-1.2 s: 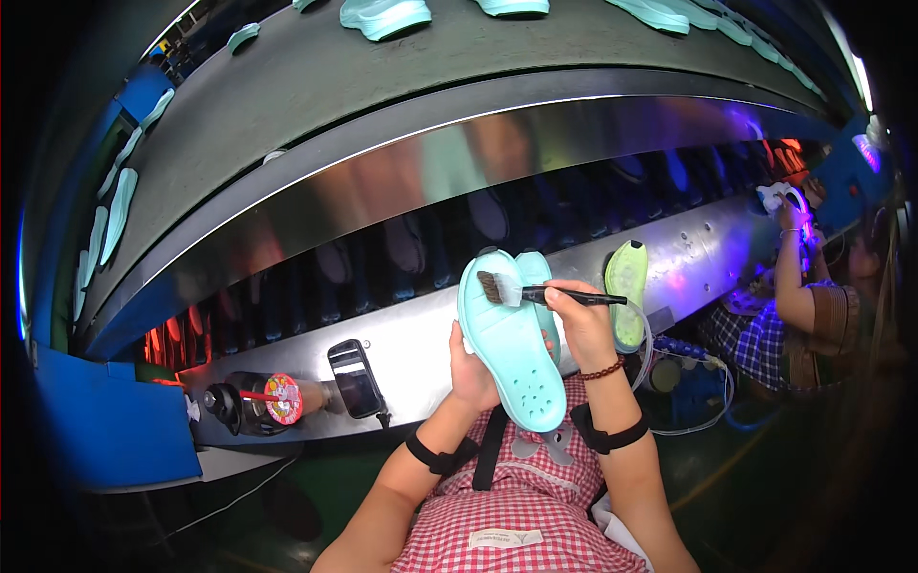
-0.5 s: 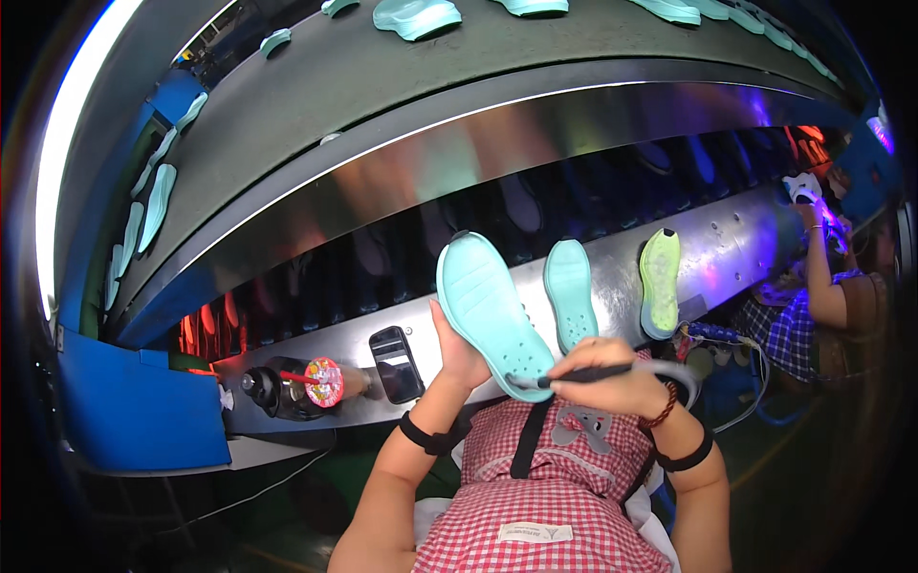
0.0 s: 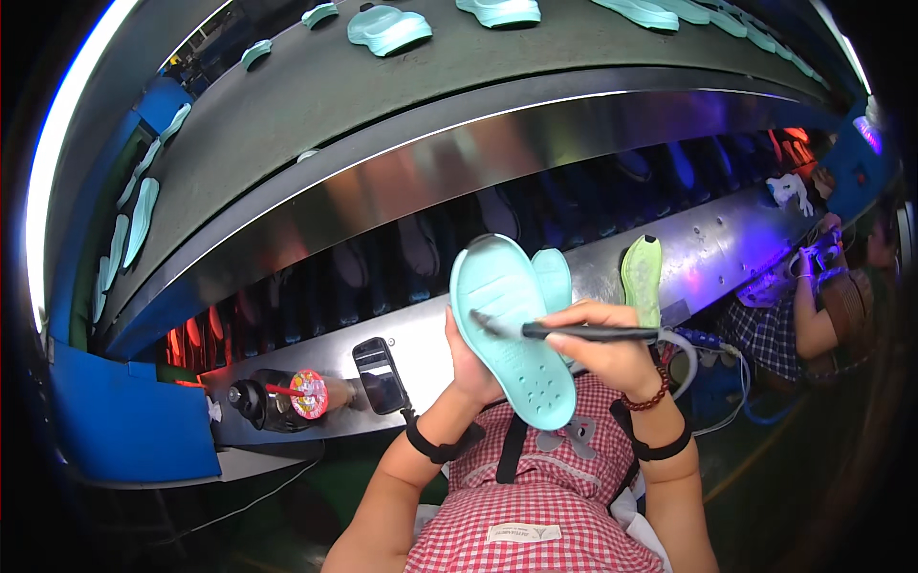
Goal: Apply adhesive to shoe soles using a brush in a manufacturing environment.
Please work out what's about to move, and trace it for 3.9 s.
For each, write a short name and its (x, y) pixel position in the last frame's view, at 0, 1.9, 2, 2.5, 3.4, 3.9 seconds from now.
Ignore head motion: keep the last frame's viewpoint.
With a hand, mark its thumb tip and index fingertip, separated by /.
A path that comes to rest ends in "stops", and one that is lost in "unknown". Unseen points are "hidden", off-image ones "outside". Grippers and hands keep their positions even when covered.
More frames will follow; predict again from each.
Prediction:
black-handled glue brush: (564, 331) (596, 359) (597, 358) (585, 399) (627, 401) (625, 329)
turquoise shoe sole: (509, 332) (474, 289) (477, 285) (539, 261) (553, 339) (530, 306)
left hand: (444, 302)/(512, 282) (388, 300)/(476, 247) (393, 298)/(480, 244) (470, 296)/(519, 278) (484, 347)/(527, 341) (449, 323)/(503, 307)
right hand: (553, 350)/(545, 330) (593, 376)/(588, 358) (597, 368)/(593, 351) (577, 414)/(566, 394) (623, 411)/(611, 402) (622, 350)/(613, 330)

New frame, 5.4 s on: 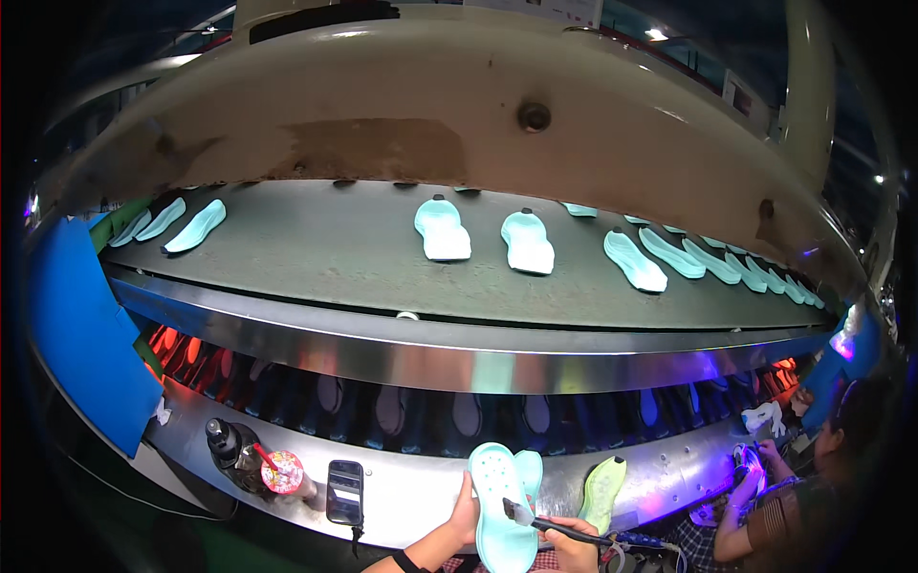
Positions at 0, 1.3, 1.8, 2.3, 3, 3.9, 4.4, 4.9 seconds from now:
black-handled glue brush: (554, 527) (537, 553) (535, 547) (546, 536) (530, 546) (546, 561) (551, 560) (567, 509)
turquoise shoe sole: (502, 510) (465, 483) (471, 466) (485, 451) (514, 441) (539, 516) (518, 535) (512, 511)
left hand: (466, 470)/(521, 477) (412, 445)/(484, 446) (419, 440)/(490, 431) (444, 439)/(496, 430) (457, 455)/(499, 447) (516, 495)/(538, 504) (506, 514)/(518, 523) (484, 501)/(511, 507)
right hand: (550, 531)/(533, 530) (522, 557)/(518, 543) (519, 552)/(517, 539) (543, 548)/(540, 531) (517, 555)/(518, 540) (545, 571)/(530, 564) (568, 569)/(546, 567) (571, 512)/(565, 502)

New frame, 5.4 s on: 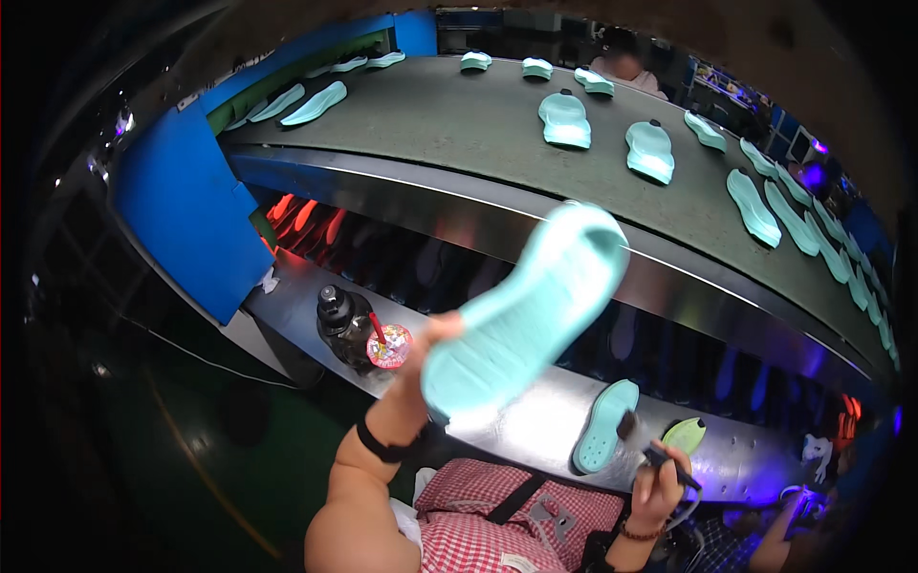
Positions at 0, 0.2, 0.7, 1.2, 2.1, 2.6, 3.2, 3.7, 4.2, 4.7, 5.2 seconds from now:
black-handled glue brush: (657, 454) (637, 419) (634, 449) (650, 446) (612, 421) (630, 442) (614, 482) (609, 477) (614, 482) (632, 490) (622, 514)
turquoise shoe sole: (524, 315) (397, 116) (352, 102) stops
turquoise shoe sole: (565, 119) (565, 119) (563, 118) (517, 226) (582, 438) (581, 440) (577, 387) (572, 371) (637, 410) (603, 453) (569, 420)
left hand: (457, 323)/(508, 317) (348, 142)/(396, 115) (559, 136)/(546, 103) (452, 248)/(464, 215) (560, 404)/(599, 418) (557, 393)/(608, 414) (526, 362)/(599, 377) (511, 346)/(594, 350) (586, 405)/(609, 407) (584, 426)/(592, 439) (534, 353)/(578, 388)
right hand: (669, 468)/(669, 450) (644, 427)/(642, 409) (635, 454)/(635, 442) (645, 450)/(654, 438) (603, 423)/(608, 412) (621, 442)/(628, 429) (597, 489)/(602, 472) (604, 485)/(610, 468) (605, 491)/(608, 475) (621, 506)/(620, 492) (609, 519)/(615, 500)

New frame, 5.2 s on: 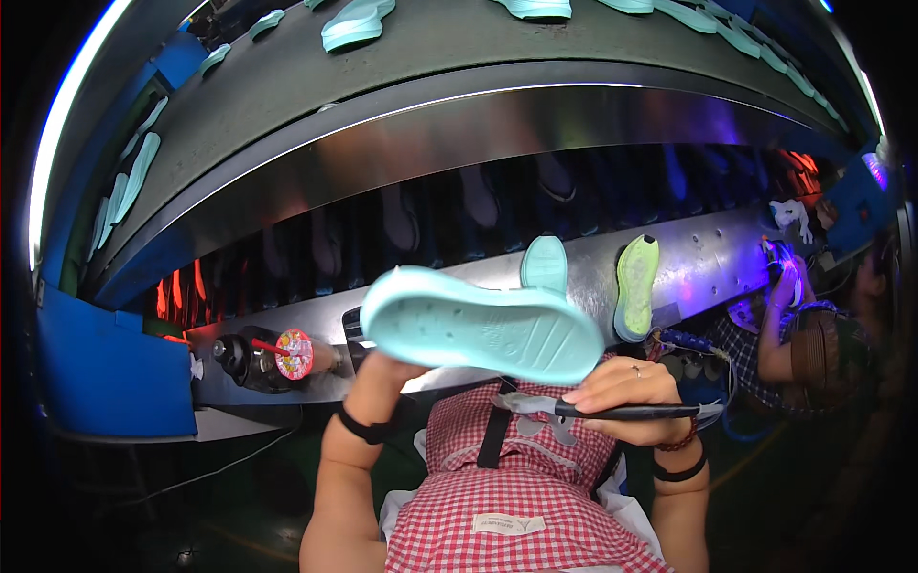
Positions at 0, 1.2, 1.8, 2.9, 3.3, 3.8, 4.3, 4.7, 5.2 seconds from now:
black-handled glue brush: (595, 410) (570, 372) (557, 372) (582, 418) (580, 371) (618, 344) (651, 309) (669, 333) (620, 331)
turquoise shoe sole: (480, 328) (456, 295) (466, 258) (533, 352) (541, 325) (482, 268) (166, 141) stops
left hand: (400, 281)/(468, 290) (379, 295)/(464, 253) (413, 300)/(476, 265) (503, 342)/(522, 341) (497, 323)/(529, 320) (404, 306)/(447, 282) (476, 296)/(521, 285) (646, 543)/(682, 527) (644, 528)/(674, 520)
right hand: (584, 420)/(576, 400) (567, 387)/(560, 367) (542, 395)/(537, 374) (582, 411)/(556, 409) (584, 378)/(568, 358) (620, 352)/(616, 330) (659, 312)/(656, 298) (669, 339)/(659, 332) (624, 334)/(619, 326)

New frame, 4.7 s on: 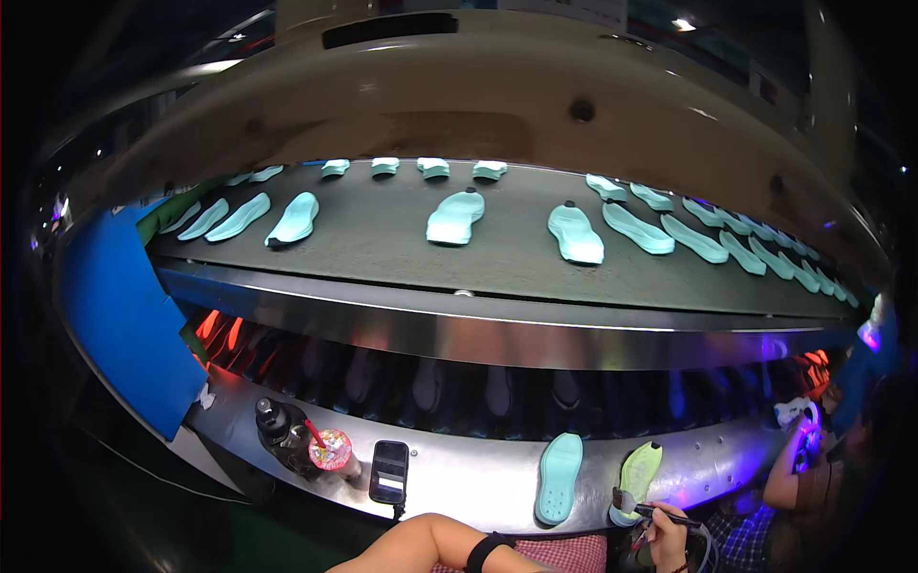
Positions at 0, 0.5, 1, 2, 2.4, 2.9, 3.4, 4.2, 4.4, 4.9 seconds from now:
black-handled glue brush: (654, 511) (610, 511) (608, 492) (591, 487) (582, 484) (596, 482) (600, 493) (578, 526) (602, 471) (612, 507)
turquoise shoe sole: (455, 218) (455, 218) (455, 218) (406, 235) (415, 263) (466, 421) (559, 488) (530, 472) (552, 490) (547, 469)
left hand: outside outside (514, 363)/(527, 350) (393, 240)/(387, 225) (388, 292)/(380, 267) (446, 409)/(491, 410) (529, 452)/(576, 458) (493, 443)/(542, 446) (514, 450)/(571, 452) (503, 437)/(562, 433)
right hand: (653, 516)/(644, 511) (613, 513)/(610, 507) (610, 494)/(606, 485) (594, 485)/(587, 475) (585, 483)/(579, 474) (599, 484)/(595, 474) (594, 500)/(592, 488) (573, 530)/(570, 520) (589, 480)/(592, 466) (595, 516)/(599, 500)

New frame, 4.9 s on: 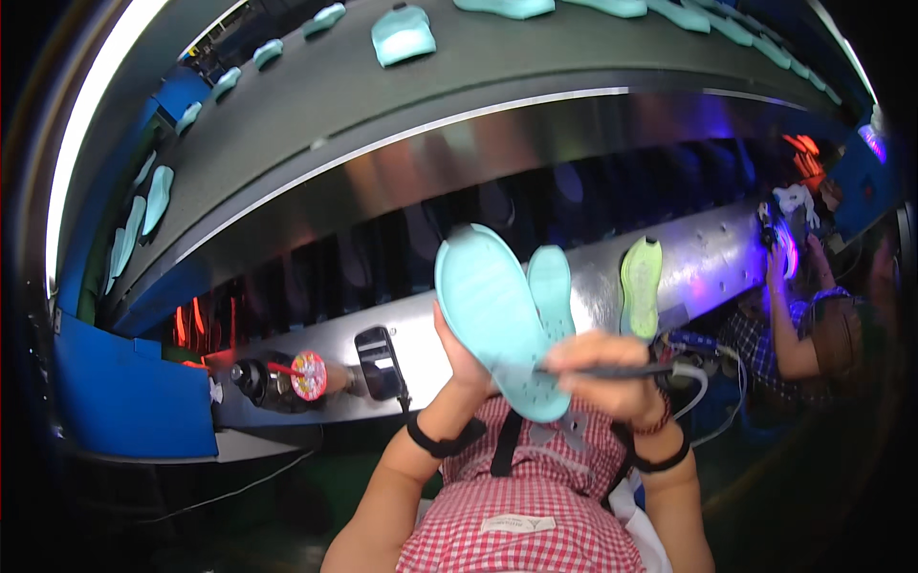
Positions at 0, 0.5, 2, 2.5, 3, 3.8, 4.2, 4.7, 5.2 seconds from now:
black-handled glue brush: (581, 371) (595, 398) (595, 400) (582, 433) (536, 426) (559, 388) (544, 384) (539, 396) (557, 424)
turquoise shoe sole: (499, 321) (448, 311) (519, 367) (463, 351) (454, 336) (430, 319) (460, 295) (465, 287) (519, 349)
left hand: (429, 302)/(500, 272) (364, 321)/(446, 265) (467, 354)/(500, 362) (393, 330)/(433, 313) (398, 321)/(475, 297) (378, 313)/(444, 270) (417, 346)/(482, 303) (427, 327)/(476, 296) (493, 338)/(526, 335)
right hand: (562, 385)/(559, 366) (571, 410)/(566, 392) (596, 412)/(580, 402) (578, 444)/(573, 431) (529, 424)/(519, 414) (558, 397)/(553, 378) (551, 396)/(545, 375) (537, 405)/(527, 386) (562, 434)/(542, 429)

